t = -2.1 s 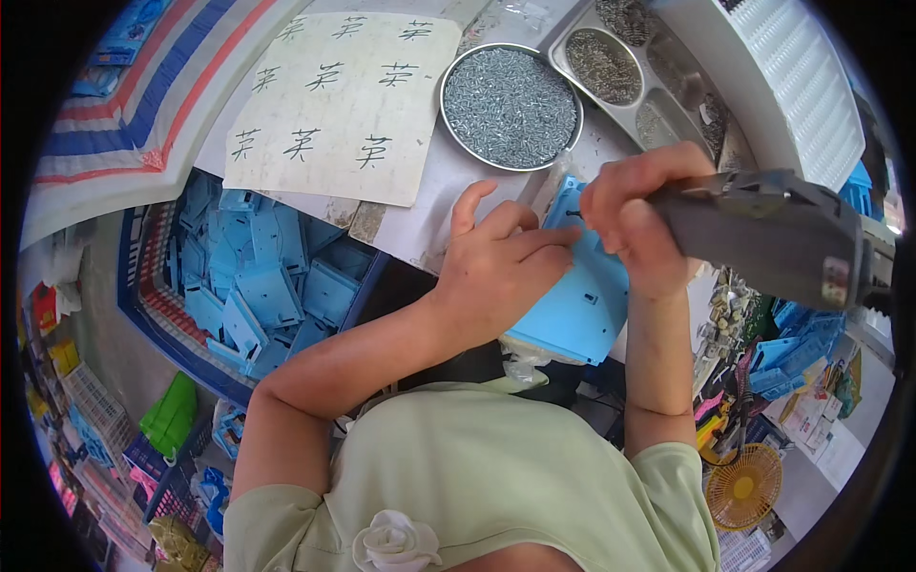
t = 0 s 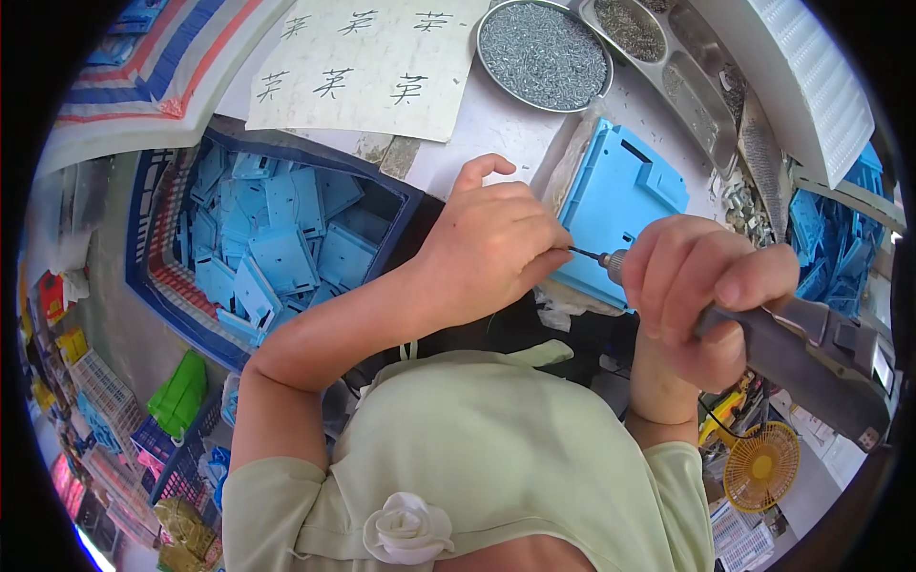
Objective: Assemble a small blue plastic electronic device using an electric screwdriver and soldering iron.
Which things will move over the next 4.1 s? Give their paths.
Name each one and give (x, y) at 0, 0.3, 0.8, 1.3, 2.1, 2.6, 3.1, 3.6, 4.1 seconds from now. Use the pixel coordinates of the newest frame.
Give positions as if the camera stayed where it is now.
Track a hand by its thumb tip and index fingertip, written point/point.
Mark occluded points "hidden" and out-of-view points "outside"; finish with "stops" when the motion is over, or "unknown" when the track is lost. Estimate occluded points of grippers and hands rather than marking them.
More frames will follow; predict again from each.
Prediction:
grey electric screwdriver: (773, 347) (754, 370) (706, 401) (799, 324) (832, 356) (850, 282) (862, 140) stops
closed blue plastic device: (623, 207) (623, 207) (623, 207) (652, 227) (627, 217) hidden hidden hidden hidden
open blue casing with circuit board: hidden hidden hidden hidden hidden hidden outside (815, 144) (702, 268)
left hand: (552, 256)/(559, 249) (541, 276)/(555, 264) (504, 214)/(542, 178) (600, 266)/(632, 251) (521, 198)/(540, 151) (334, 109)/(336, 108) outside (618, 175)/(619, 199) (548, 304)/(569, 295)
right hand: (726, 362)/(731, 290) (695, 400)/(704, 321) (562, 338)/(594, 320) (769, 273)/(784, 254) (822, 344)/(839, 301) (831, 266)/(830, 213) (818, 286)/(853, 293) (630, 157)/(605, 117) (671, 212)/(649, 222)

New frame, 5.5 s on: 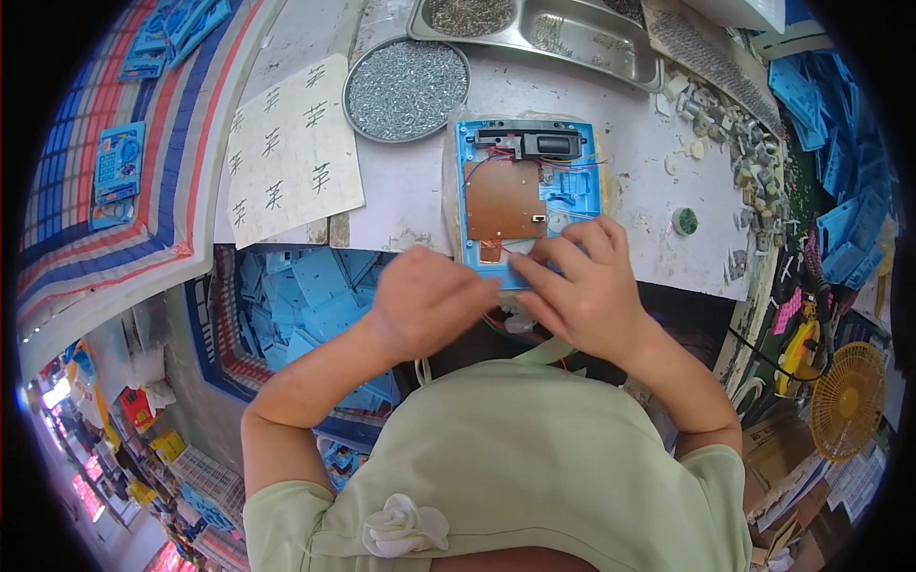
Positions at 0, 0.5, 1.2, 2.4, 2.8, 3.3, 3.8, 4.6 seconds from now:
open blue casing with circuit board: (528, 197) (541, 199) (599, 241) (600, 245) (601, 244) (619, 237) (584, 198) (552, 182)
left hand: (483, 300)/(485, 291) (458, 320)/(456, 306) (435, 272)/(438, 263) (438, 268)/(441, 259) (434, 266)/(438, 256) (430, 275)/(436, 264) (439, 291)/(443, 274) (458, 307)/(465, 290)
right hand: (526, 297)/(521, 261) (480, 302)/(485, 284) (695, 461)/(725, 437) (689, 458)/(730, 439) (723, 435)/(761, 410) (465, 278)/(475, 268) (592, 283)/(598, 256) (698, 120)/(700, 114)

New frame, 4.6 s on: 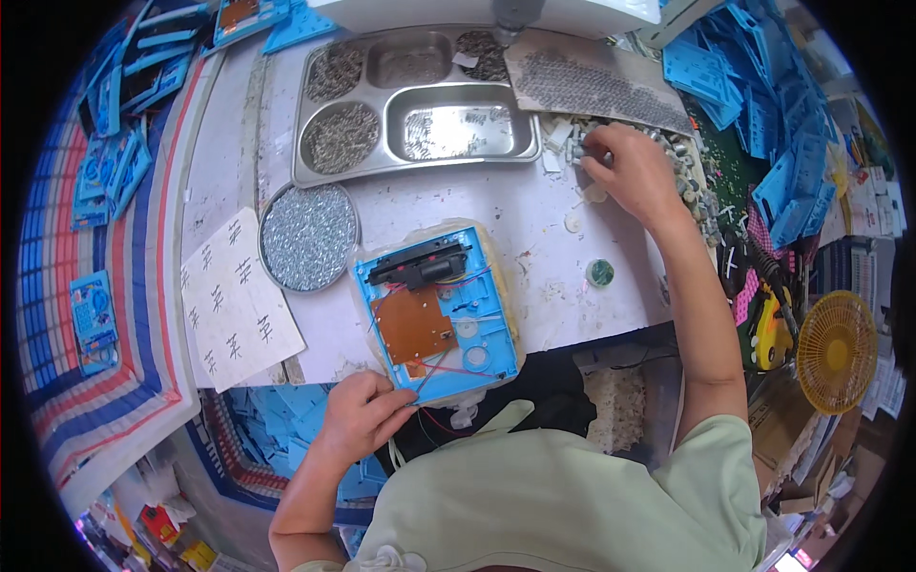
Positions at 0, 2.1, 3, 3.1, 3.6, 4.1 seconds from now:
open blue casing with circuit board: (435, 315) (459, 309) (442, 310) (443, 310) (435, 315) (436, 318)
white plastic latch piece: hidden hidden hidden hidden (572, 181) (619, 199)
left hand: (410, 411)/(411, 397) (425, 407)/(423, 394) (417, 408)/(415, 394) (416, 408)/(415, 394) (408, 421)/(408, 399) (484, 106)/(479, 101)

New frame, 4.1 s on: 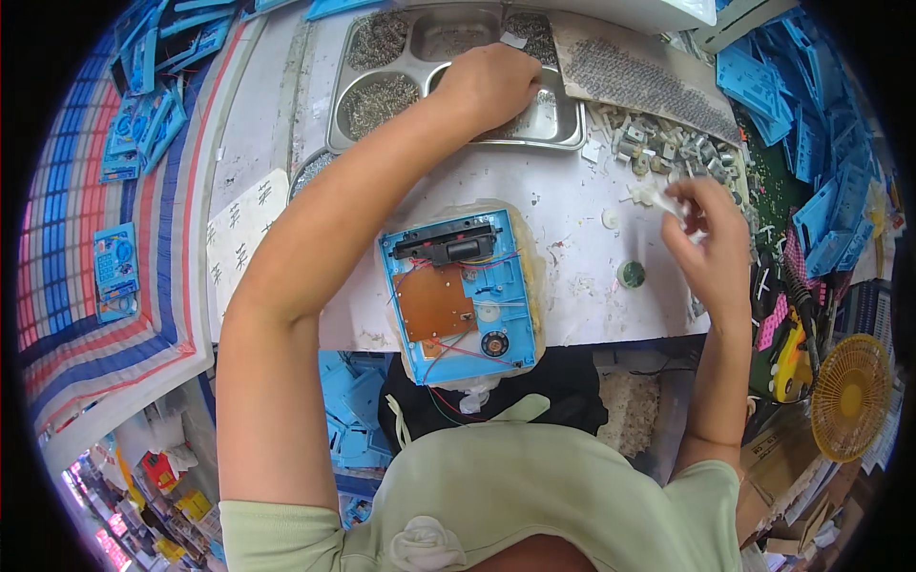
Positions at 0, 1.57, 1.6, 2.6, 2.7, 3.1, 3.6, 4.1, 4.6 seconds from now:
white plastic latch piece: (663, 202) (641, 148) (644, 152) (615, 162) (626, 165) (647, 189) (633, 252) (529, 334) (624, 294)
small metal spring: hidden hidden hidden hidden hidden hidden (511, 168) (496, 330) (592, 287)
left hand: (534, 88)/(529, 82) (490, 108)/(488, 104) (493, 109)/(491, 105) (525, 119)/(521, 112) (535, 112)/(531, 104) (523, 99)/(525, 89) (513, 181)/(513, 170) (470, 325)/(466, 319) (503, 305)/(500, 299)
right hand: (673, 220)/(676, 199) (625, 151)/(630, 134) (634, 163)/(639, 149) (611, 175)/(606, 156) (613, 171)/(605, 156) (630, 194)/(620, 181) (628, 267)/(638, 235) (543, 346)/(544, 322) (622, 312)/(624, 277)

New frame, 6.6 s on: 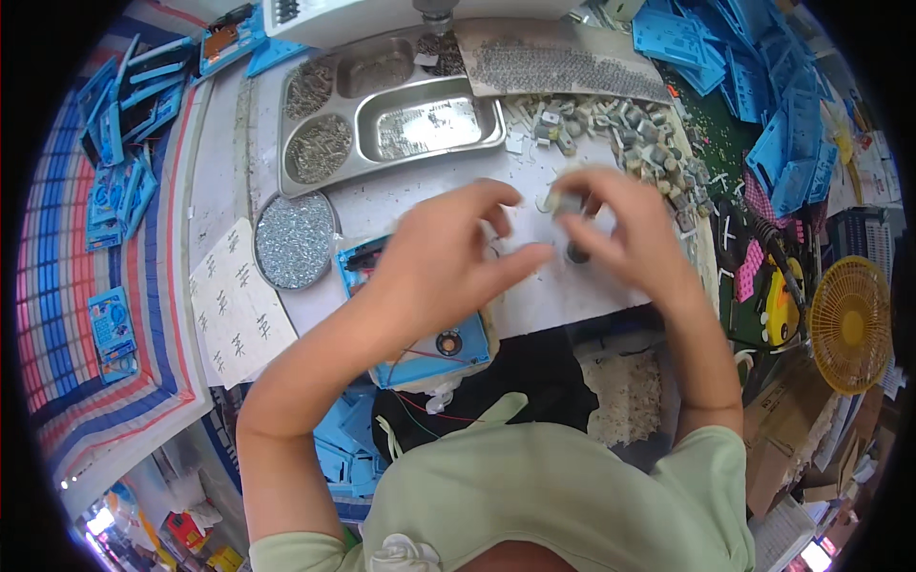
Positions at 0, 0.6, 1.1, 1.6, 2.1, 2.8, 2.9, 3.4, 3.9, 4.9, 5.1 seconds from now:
open blue casing with circuit board: (418, 322) (418, 322) (418, 322) (418, 322) (418, 322) (418, 322) (418, 322) (418, 322) (418, 322) (410, 304) (414, 303)
small silver motor: (568, 204) (614, 278) (635, 250) (589, 248) (539, 278) (492, 311) (494, 312) (487, 322) (478, 347) (455, 270) (451, 271)
left hand: (534, 247)/(512, 226) (579, 199)/(552, 196) (506, 89)/(489, 86) (514, 221)/(521, 206) (481, 336)/(474, 302) (484, 338)/(470, 306) (485, 339)/(471, 307) (465, 335)/(463, 328) (454, 349)/(451, 341) (389, 316)/(391, 304) (396, 333)/(396, 321)
right hand: (565, 222)/(563, 189) (625, 293)/(623, 275) (637, 269)/(626, 224) (604, 264)/(591, 234) (540, 304)/(527, 251) (497, 333)/(480, 284) (500, 333)/(483, 285) (493, 333)/(485, 281) (491, 357)/(477, 342) (476, 277)/(465, 253) (470, 278)/(461, 257)

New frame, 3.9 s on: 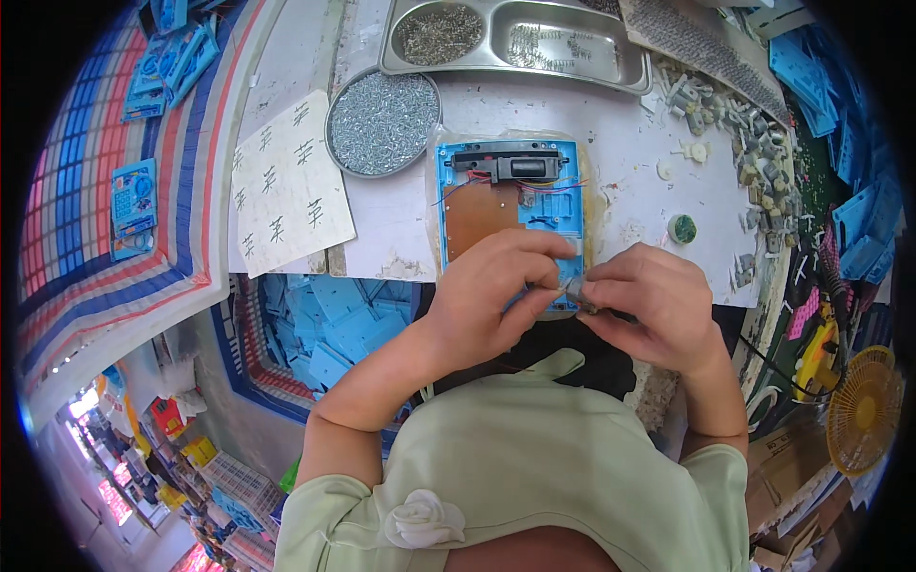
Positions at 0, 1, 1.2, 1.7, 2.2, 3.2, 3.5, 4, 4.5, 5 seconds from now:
small silver motor: (581, 293) (566, 203) (559, 203) hidden hidden hidden hidden hidden hidden hidden
left hand: (548, 287)/(555, 278) (476, 231)/(489, 218) (478, 252)/(489, 239) (488, 262)/(502, 243) (469, 256)/(479, 240) (459, 239)/(453, 218) (477, 223)/(466, 199) (476, 211)/(474, 194) (525, 229)/(534, 193) (526, 211)/(535, 193)
right hand: (587, 307)/(591, 287) (585, 218)/(584, 189) (577, 216)/(576, 191) (532, 221)/(519, 198) (528, 212)/(517, 192) (516, 201)/(505, 184) (514, 201)/(503, 183) (509, 203)/(497, 183) (552, 215)/(556, 197) (552, 212)/(564, 202)

